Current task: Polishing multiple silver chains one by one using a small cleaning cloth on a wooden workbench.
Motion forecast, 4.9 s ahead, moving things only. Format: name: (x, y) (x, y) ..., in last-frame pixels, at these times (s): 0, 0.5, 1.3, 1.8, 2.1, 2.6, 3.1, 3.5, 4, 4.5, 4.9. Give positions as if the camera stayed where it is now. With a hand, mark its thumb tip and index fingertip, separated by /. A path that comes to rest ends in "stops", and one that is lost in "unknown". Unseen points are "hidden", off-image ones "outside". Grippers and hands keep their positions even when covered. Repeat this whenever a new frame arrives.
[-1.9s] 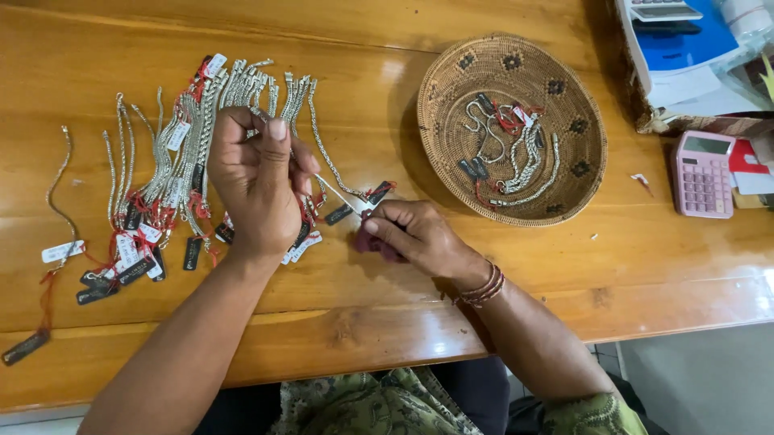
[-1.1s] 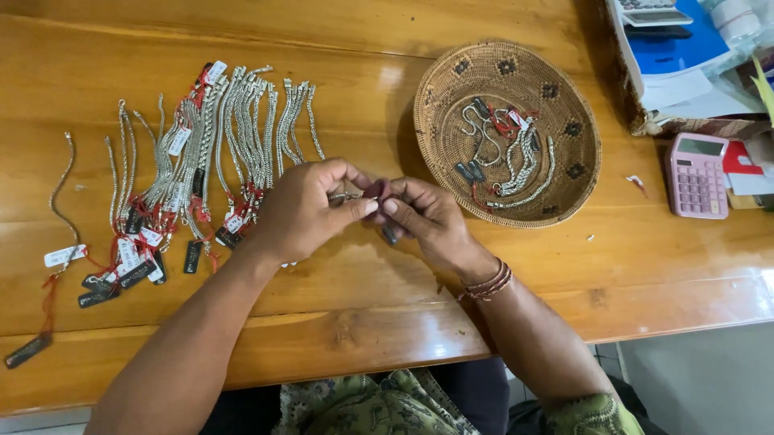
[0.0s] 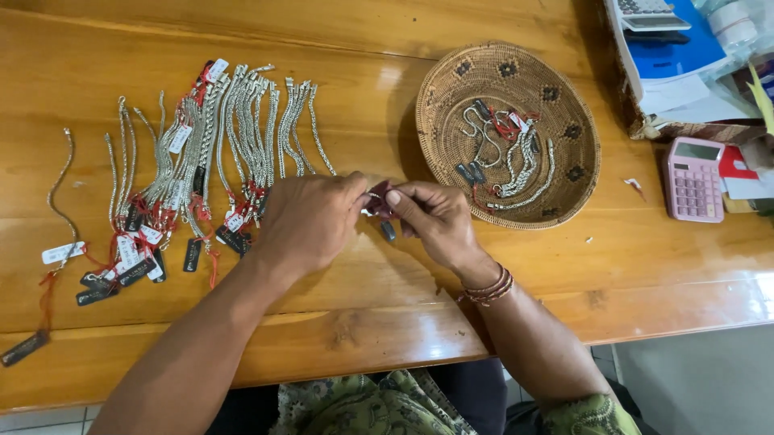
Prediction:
small maroon polishing cloth: (380, 201) (380, 210) (423, 173) (388, 205) (385, 213) (399, 222) (392, 225) (390, 224) (380, 205) (384, 218) (383, 218)
thin silver chain with dark tag: (369, 201) (372, 198) (369, 196) (379, 210) (374, 210) (384, 213) (378, 216) (379, 214) (367, 210) stops
left hand: (361, 197)/(351, 206) (367, 199)/(353, 209) (363, 198)/(344, 213) (375, 206)/(359, 223) (374, 202)/(356, 220) (379, 207)/(365, 222) (381, 206)/(350, 224) (377, 211)/(345, 228) (369, 213)/(347, 223) (375, 212)/(358, 223) (365, 219)/(358, 228)
right hand: (391, 191)/(385, 203) (380, 204)/(379, 194) (441, 170)/(424, 157) (390, 201)/(383, 206) (383, 203)/(378, 211) (393, 194)/(394, 224) (385, 202)/(390, 225) (379, 205)/(386, 229) (393, 204)/(379, 192) (393, 212)/(376, 198) (384, 213)/(376, 209)

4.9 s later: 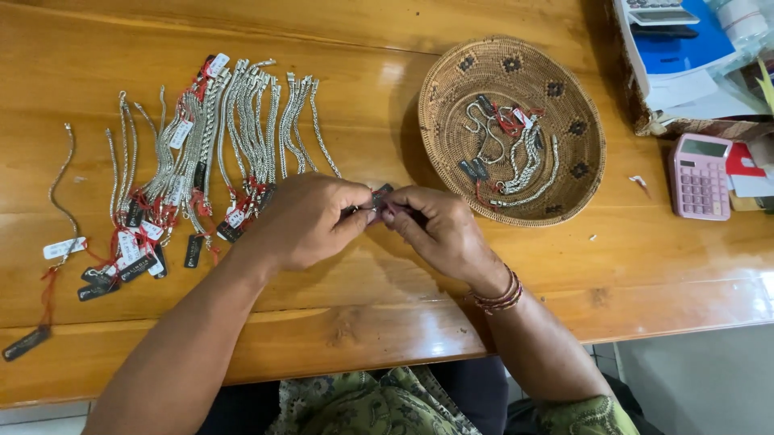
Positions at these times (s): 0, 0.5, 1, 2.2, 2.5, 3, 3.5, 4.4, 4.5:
small maroon polishing cloth: (386, 214) (385, 235) (383, 239) (372, 225) (368, 234) (368, 237) (371, 238) (369, 212) (368, 214)
thin silver chain with dark tag: (370, 211) (370, 222) (365, 225) (359, 218) (361, 222) (362, 222) (362, 226) (356, 216) (355, 217)
left hand: (367, 215)/(361, 224) (372, 222)/(353, 228) (361, 229)/(352, 234) (351, 226)/(347, 231) (357, 221)/(349, 228) stops
right hand: (387, 208)/(379, 204) (378, 217)/(385, 240) (376, 226)/(382, 245) (368, 223)/(365, 212) (375, 229)/(369, 223) (369, 238)/(365, 232) (382, 236)/(372, 228) (367, 230)/(369, 219) (368, 231)/(370, 219)

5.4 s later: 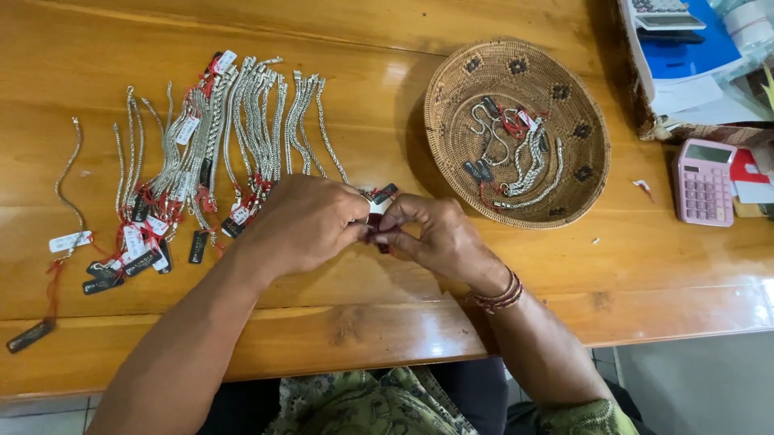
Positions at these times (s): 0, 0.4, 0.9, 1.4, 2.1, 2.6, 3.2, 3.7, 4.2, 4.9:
small maroon polishing cloth: (376, 230) (380, 223) (380, 201) (374, 210) (377, 203) (381, 198) (393, 180) (388, 191) (392, 191) (384, 205)
thin silver chain with dark tag: (365, 225) (364, 222) (367, 215) (362, 216) (359, 211) (361, 199) (359, 197) (370, 202) stops
left hand: (357, 225)/(349, 234) (355, 223)/(347, 231) (357, 224)/(351, 227) (357, 223)/(353, 228) (358, 220)/(354, 225) (346, 182)/(361, 184) (354, 172)/(362, 169) (376, 179)/(376, 175) (392, 184)/(382, 186) (378, 189)/(378, 185)
right hand: (379, 241)/(378, 228) (377, 238)/(378, 224) (378, 220)/(379, 216) (371, 227)/(374, 221) (377, 225)/(377, 215) (387, 214)/(385, 203) (391, 199)/(391, 196) (397, 205)/(403, 183) (388, 199)/(398, 185) (392, 193)/(391, 186)

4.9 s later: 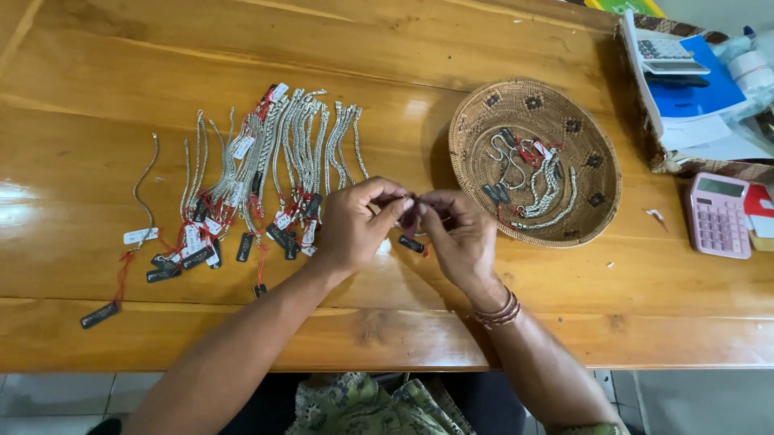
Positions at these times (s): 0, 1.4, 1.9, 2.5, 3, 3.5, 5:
small maroon polishing cloth: (411, 219) (414, 215) (412, 215) (417, 205) (412, 215) (396, 233) (401, 231)
thin silver chain with dark tag: (399, 219) (399, 219) (391, 220) (401, 225) (400, 227) (397, 218) (392, 233)
left hand: (408, 203)/(408, 199) (408, 201)/(401, 206) (383, 183)/(383, 188) (402, 197)/(401, 198) (403, 198)/(402, 201) (403, 200)/(401, 207) (419, 211)/(414, 217)
right hand: (419, 208)/(418, 202) (409, 222)/(414, 210) (412, 231)/(413, 206) (436, 209)/(432, 204) (413, 219)/(414, 225) (397, 228)/(408, 217) (403, 229)/(419, 222)

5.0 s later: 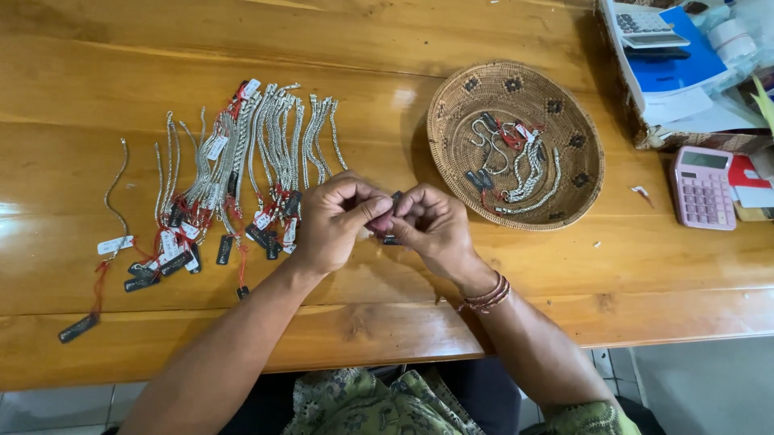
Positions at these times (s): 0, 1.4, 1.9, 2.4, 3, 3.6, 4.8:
small maroon polishing cloth: (381, 224) (369, 236) (388, 223) (374, 238) (376, 236) (383, 234) (387, 235)
thin silver chain with dark tag: (371, 226) (372, 205) (376, 230) (368, 211) (370, 220) (370, 233) (370, 233)
left hand: (396, 202)/(391, 208) (375, 185)/(369, 191) (393, 200)/(384, 201) (375, 187)/(368, 192) (387, 196)/(377, 200) (398, 206)/(389, 208) (400, 208)/(403, 216)
right hand: (384, 221)/(399, 213) (366, 238)/(375, 228) (387, 217)/(398, 205) (367, 235)/(367, 233) (370, 233)/(369, 227) (373, 227)/(372, 226) (378, 226)/(378, 226)

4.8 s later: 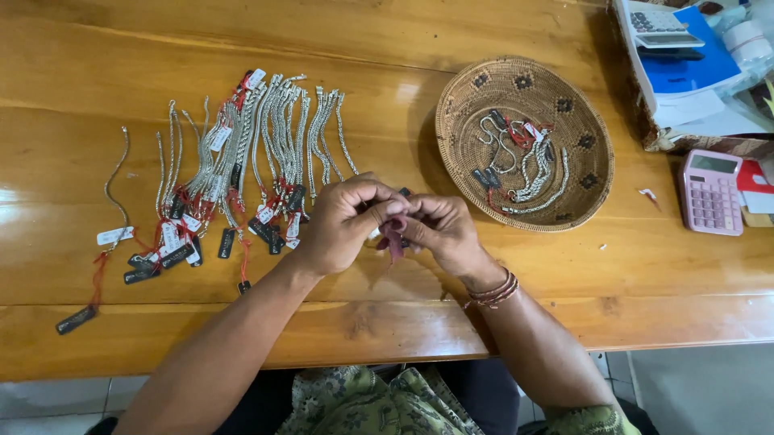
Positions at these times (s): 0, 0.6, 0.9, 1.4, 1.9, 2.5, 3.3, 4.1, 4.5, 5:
small maroon polishing cloth: (393, 233) (392, 227) (395, 231) (395, 233) (393, 241) (389, 239) (414, 213) (407, 208) (407, 194) (422, 205)
thin silver chain with dark tag: (376, 231) (380, 230) (381, 229) (376, 222) (384, 203) (355, 189) (359, 199) (401, 210) (409, 211) (402, 201)
left hand: (408, 206)/(410, 214) (403, 204)/(406, 206) (403, 201)/(405, 195) (401, 200)/(401, 204) (383, 183)/(384, 188) (329, 148)/(330, 160) (323, 147)/(338, 144) (400, 208)/(404, 165) (409, 219)/(414, 178) (397, 208)/(397, 168)
right hand: (384, 223)/(384, 223) (392, 217)/(390, 209) (389, 210)/(389, 213) (385, 222)/(385, 226) (383, 225)/(382, 230) (383, 232)/(382, 238) (411, 197)/(404, 199) (409, 198)/(401, 198) (418, 192)/(411, 212) (432, 189)/(414, 187)

